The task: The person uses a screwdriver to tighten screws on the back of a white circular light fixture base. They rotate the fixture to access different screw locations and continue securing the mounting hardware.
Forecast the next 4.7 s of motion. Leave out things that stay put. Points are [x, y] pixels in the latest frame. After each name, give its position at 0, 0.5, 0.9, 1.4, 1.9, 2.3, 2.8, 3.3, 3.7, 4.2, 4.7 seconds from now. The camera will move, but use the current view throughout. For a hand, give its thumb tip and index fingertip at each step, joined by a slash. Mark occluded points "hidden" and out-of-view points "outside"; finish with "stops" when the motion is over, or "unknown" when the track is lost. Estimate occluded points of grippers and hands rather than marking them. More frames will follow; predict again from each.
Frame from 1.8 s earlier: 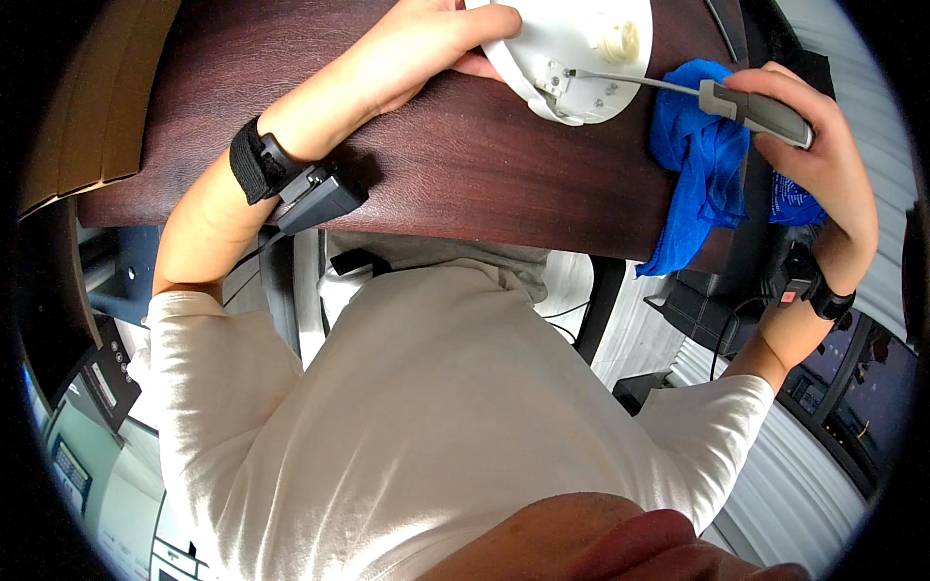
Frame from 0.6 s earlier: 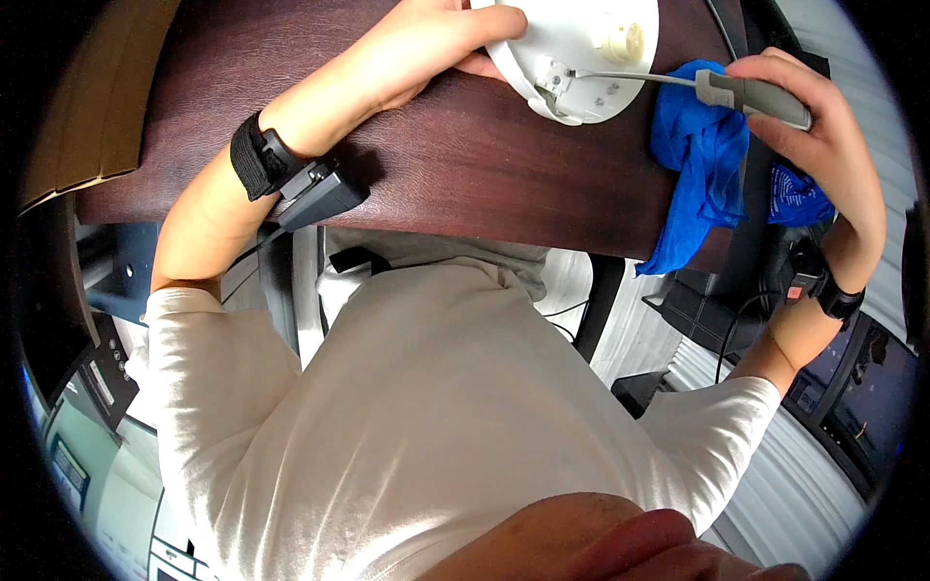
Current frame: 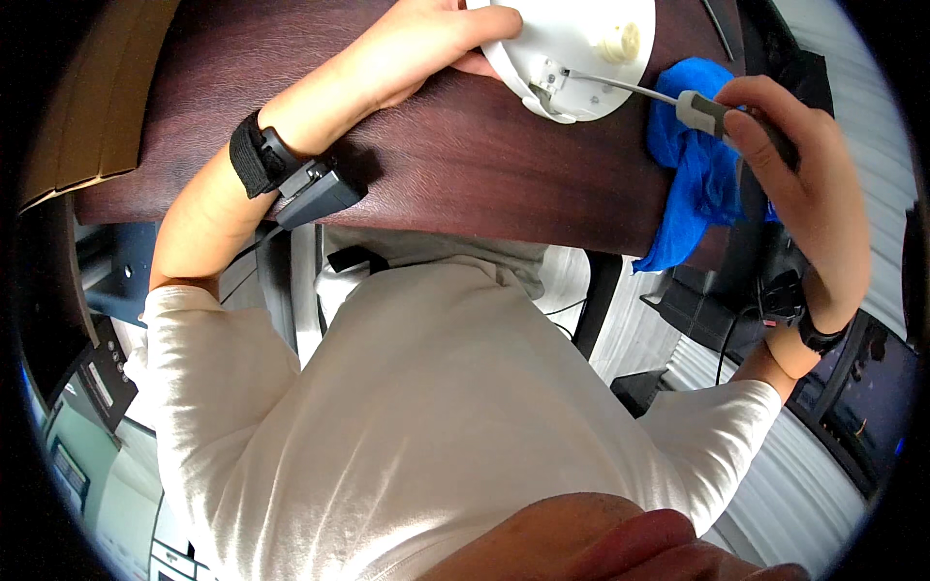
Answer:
gray-handled screwdriver: [690, 109] [682, 112] [683, 121] [686, 113] [690, 100] [694, 105] [704, 104] [702, 108] [700, 108] [683, 133] [685, 129]
right hand: [732, 125]/[725, 110] [717, 141]/[709, 90] [731, 145]/[731, 105] [748, 135]/[762, 92] [768, 126]/[762, 118] [790, 111]/[760, 125] [793, 109]/[764, 123] [798, 118]/[766, 109] [794, 120]/[763, 109] [758, 158]/[757, 168] [754, 162]/[756, 153]

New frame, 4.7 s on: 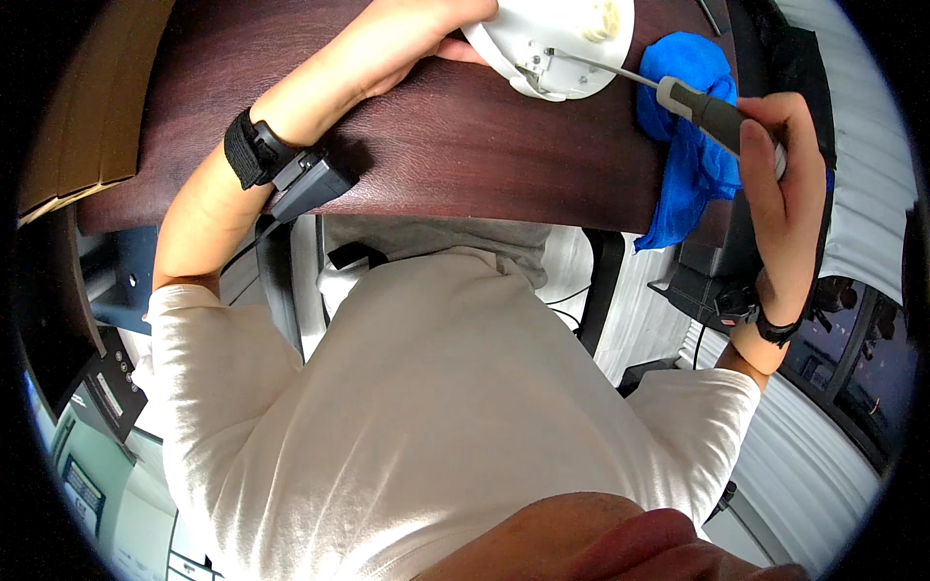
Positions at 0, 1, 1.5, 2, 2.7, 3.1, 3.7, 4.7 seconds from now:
gray-handled screwdriver: [670, 93] [675, 24] [668, 29] [674, 54] [681, 85] [683, 91] [682, 108] [561, 46]
right hand: [743, 120]/[745, 112] [756, 60]/[737, 29] [783, 37]/[761, 1] [784, 63]/[753, 18] [774, 113]/[751, 79] [747, 114]/[747, 82] [707, 111]/[700, 109] [556, 64]/[573, 49]

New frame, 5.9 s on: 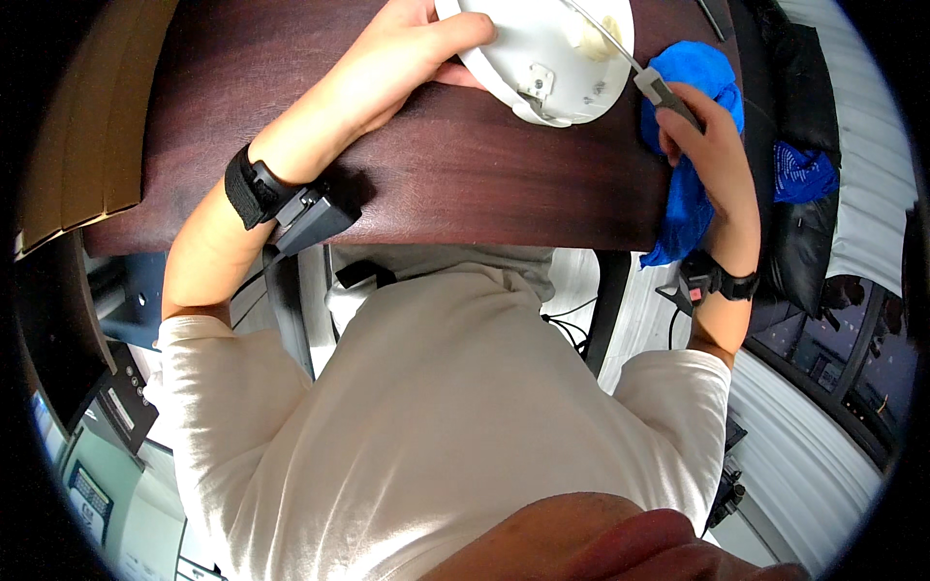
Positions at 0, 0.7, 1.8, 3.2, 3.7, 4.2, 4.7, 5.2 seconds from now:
white circular light fixture base: [542, 42] [538, 27] [544, 28] [537, 25] [542, 29] [532, 21] [534, 24] [527, 21]
gray-handled screwdriver: [647, 81] [648, 142] [649, 135] [636, 160] [625, 164] [636, 132] [634, 136] [635, 125]
left hand: [494, 23]/outside [500, 1]/outside [482, 22]/outside [499, 12]/outside [493, 27]/outside [486, 26]/outside [498, 23]/outside [466, 28]/[474, 3]
right hand: [657, 113]/[650, 98] [669, 181]/[672, 146] [674, 170]/[675, 143] [652, 196]/[655, 173] [633, 207]/[644, 169] [648, 162]/[657, 131] [669, 159]/[642, 147] [647, 160]/[651, 121]

